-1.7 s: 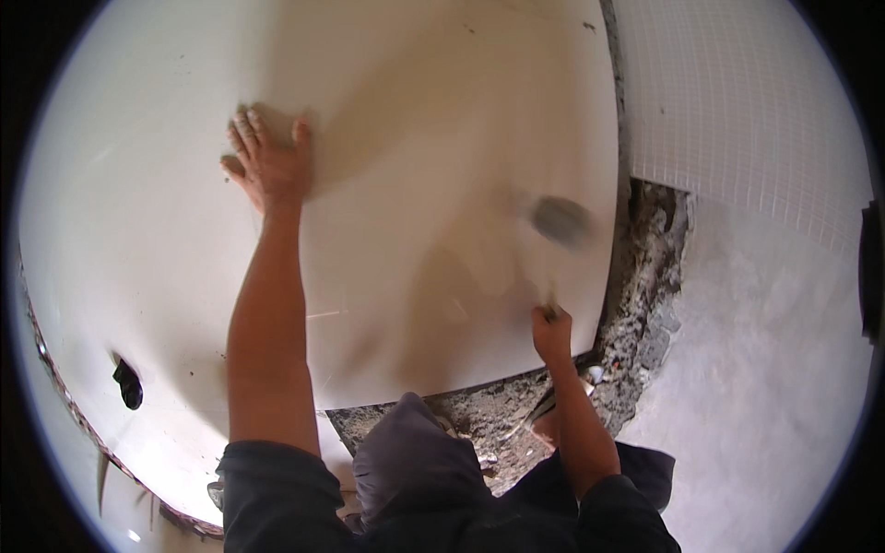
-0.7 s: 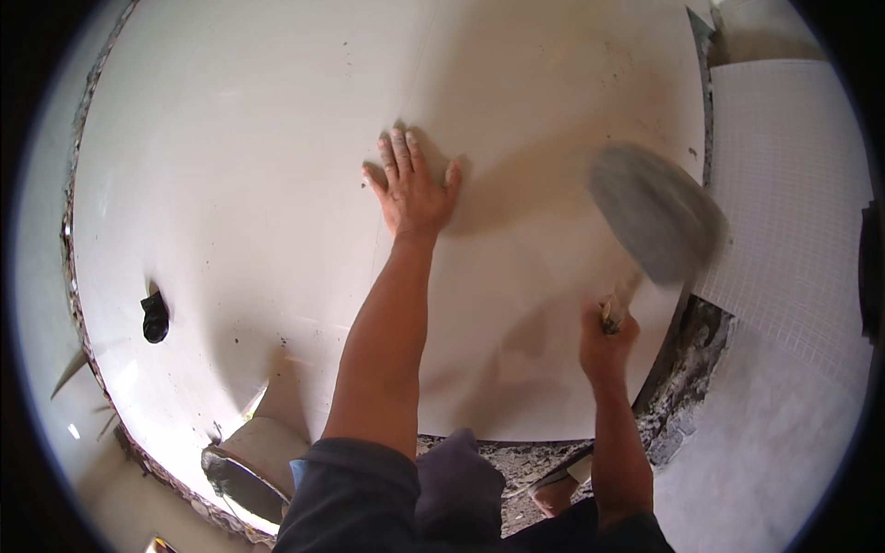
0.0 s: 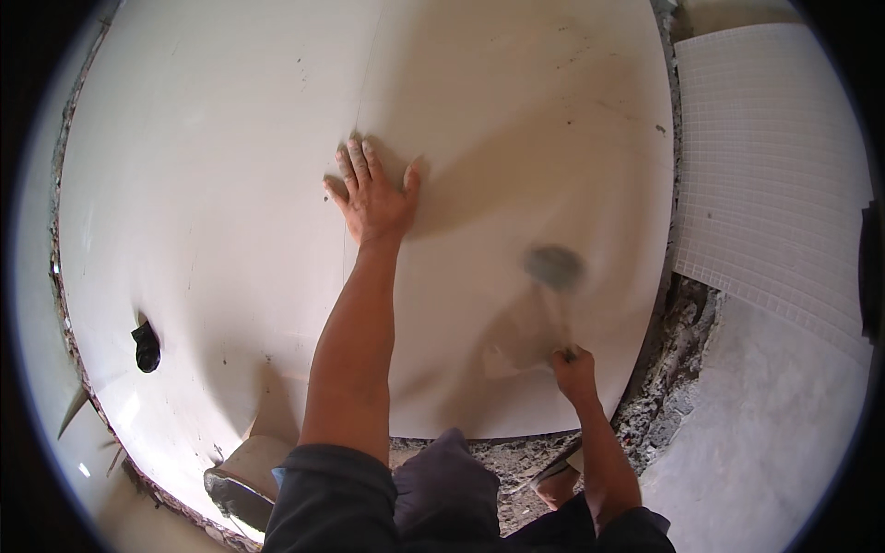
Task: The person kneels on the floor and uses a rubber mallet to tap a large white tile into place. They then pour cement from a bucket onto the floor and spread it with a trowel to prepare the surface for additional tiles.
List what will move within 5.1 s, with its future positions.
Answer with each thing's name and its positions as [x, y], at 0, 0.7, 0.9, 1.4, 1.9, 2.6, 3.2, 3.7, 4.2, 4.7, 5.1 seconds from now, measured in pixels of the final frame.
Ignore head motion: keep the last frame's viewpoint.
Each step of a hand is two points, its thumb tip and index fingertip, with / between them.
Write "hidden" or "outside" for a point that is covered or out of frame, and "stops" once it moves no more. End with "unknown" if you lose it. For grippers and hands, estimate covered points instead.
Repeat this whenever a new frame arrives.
rubber mallet with wooden handle: [556, 282] [580, 315] [580, 356] [580, 344] [608, 338] [641, 307] [675, 344] [647, 319] [630, 307] [585, 445] [566, 436]
right hand: [570, 342]/[573, 356] [571, 385]/[575, 390] [563, 416]/[567, 418] [567, 410]/[570, 412] [578, 419]/[567, 416] [543, 380]/[552, 366] [609, 430]/[595, 427] [611, 375]/[602, 386] [590, 388]/[583, 385] [627, 472]/[649, 465] [609, 470]/[632, 456]

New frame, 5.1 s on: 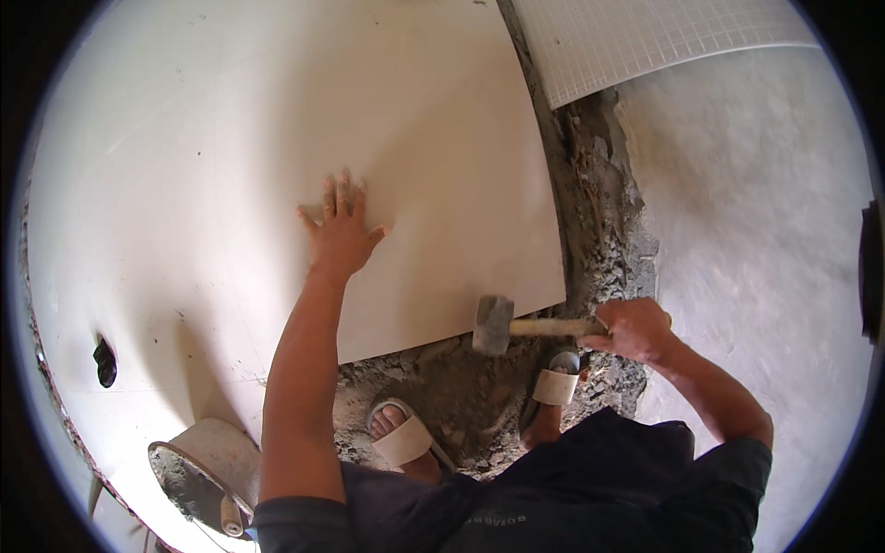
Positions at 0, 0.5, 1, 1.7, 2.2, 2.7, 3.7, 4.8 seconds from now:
rubber mallet with wooden handle: [510, 326] [514, 350] [517, 224] [469, 100] [484, 203] [408, 81] [408, 74] [409, 168]
right hand: [586, 353]/[610, 326] [582, 359]/[603, 338] [548, 306]/[555, 285] [435, 213]/[450, 219] [506, 284]/[512, 293] [433, 208]/[450, 209] [416, 212]/[435, 215] [452, 256]/[473, 260]

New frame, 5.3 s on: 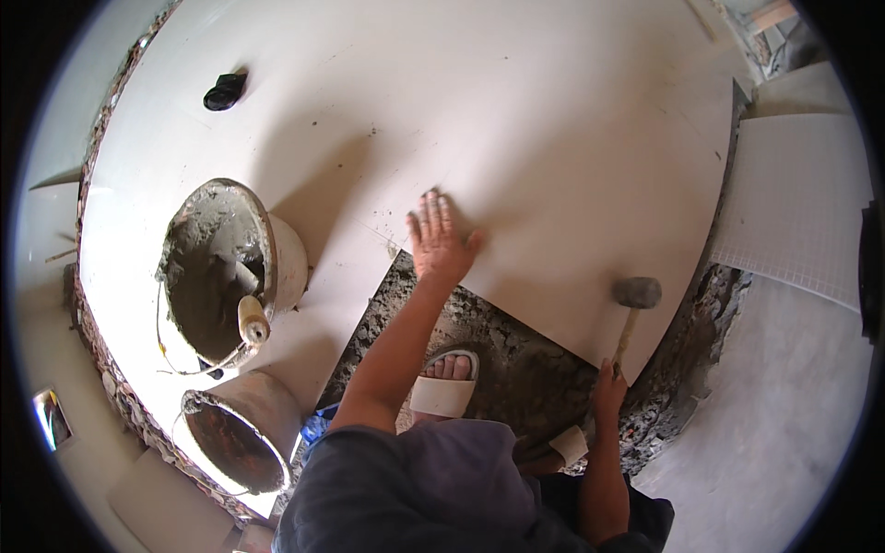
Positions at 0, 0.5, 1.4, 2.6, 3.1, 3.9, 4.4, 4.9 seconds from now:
rubber mallet with wooden handle: [633, 306] [635, 303] [597, 351] [582, 337] [728, 399] [642, 351] [679, 358] [742, 314]
left hand: [475, 229]/[435, 194] [484, 253]/[442, 215] [547, 148]/[515, 107] [646, 182]/[653, 152] [566, 277]/[584, 218] unknown
right hand: [607, 362]/[605, 365] [600, 355]/[596, 365] [566, 392]/[564, 400] [558, 372]/[556, 383] [642, 361]/[634, 364] [614, 379]/[612, 382] [635, 370]/[634, 373] [664, 343]/[656, 346]

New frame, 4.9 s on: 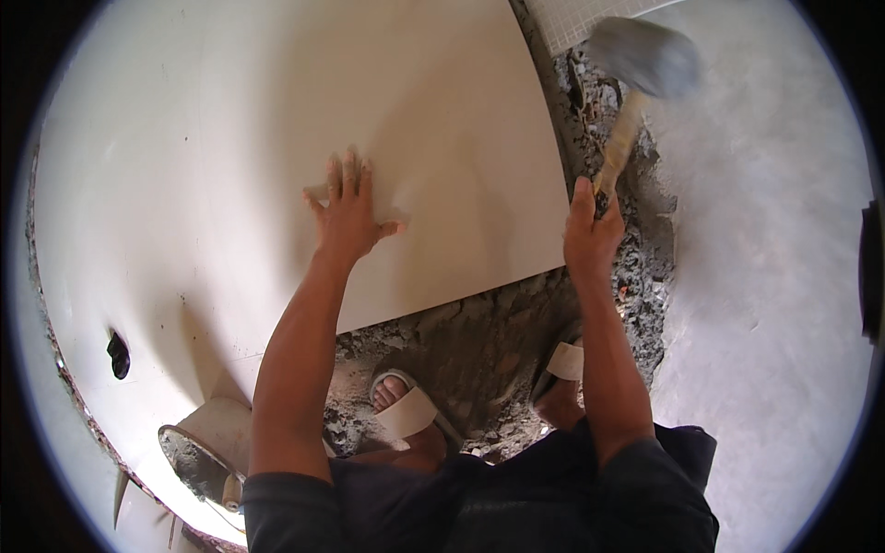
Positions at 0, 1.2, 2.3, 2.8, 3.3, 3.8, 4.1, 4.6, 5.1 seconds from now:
rubber mallet with wooden handle: [637, 86] [616, 120] outside outside [287, 15] [375, 74] [533, 47] [320, 149] [420, 158]
right hand: [565, 200]/[565, 202] [525, 242]/[521, 250] [382, 74]/[405, 90] [393, 102]/[404, 108] [343, 96]/[369, 104] [396, 136]/[415, 143] [450, 202]/[457, 205] [362, 203]/[385, 195] [386, 240]/[412, 235]

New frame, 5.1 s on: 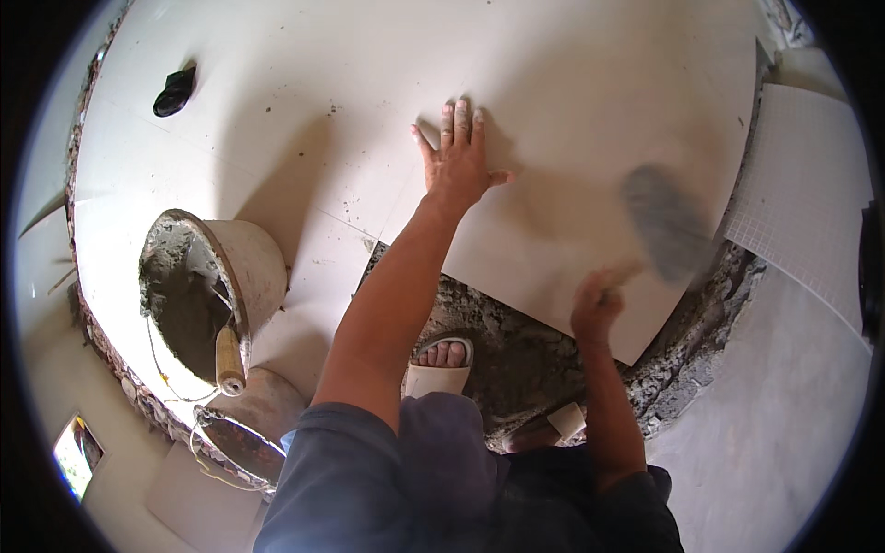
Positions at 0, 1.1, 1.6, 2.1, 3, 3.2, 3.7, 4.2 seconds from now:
rubber mallet with wooden handle: [655, 241] [535, 172] [565, 205] [744, 64] [794, 192] [779, 167] [691, 210] [631, 56]
left hand: [509, 178]/[477, 111] [477, 209]/[432, 146] [477, 200]/[429, 144] [546, 119]/[495, 74] [641, 153]/[642, 112] [635, 152]/[636, 113] [617, 103]/[604, 58] unknown
right hand: [586, 261]/[593, 271] [553, 257]/[563, 257] [555, 302]/[552, 303] [631, 148]/[626, 144] [736, 200]/[722, 205] [734, 208]/[722, 213] [659, 266]/[653, 277] [638, 124]/[644, 146]

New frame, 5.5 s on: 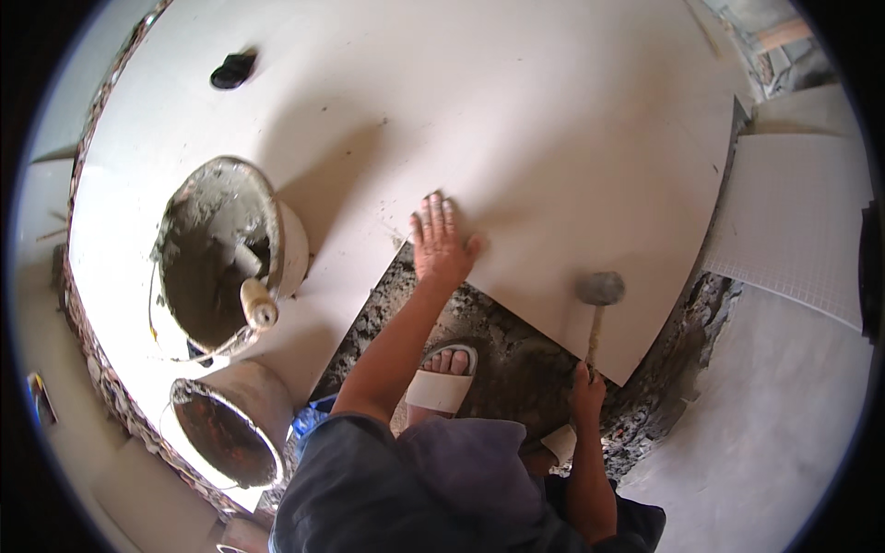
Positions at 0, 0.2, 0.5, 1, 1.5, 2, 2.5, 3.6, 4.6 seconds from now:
rubber mallet with wooden handle: [599, 301] [601, 298] [601, 298] [602, 299] [601, 300] [694, 188] [563, 142] [601, 297] [582, 267]
left hand: [477, 237]/[445, 201] [484, 242]/[452, 205] [452, 240]/[422, 210] unknown
right hand: [583, 364]/[585, 363] [581, 360]/[583, 362] [580, 356]/[581, 356] [576, 356]/[575, 358] [574, 355]/[570, 363] [599, 261]/[596, 267] [552, 224]/[559, 229] [583, 349]/[588, 355] [584, 320]/[592, 327]

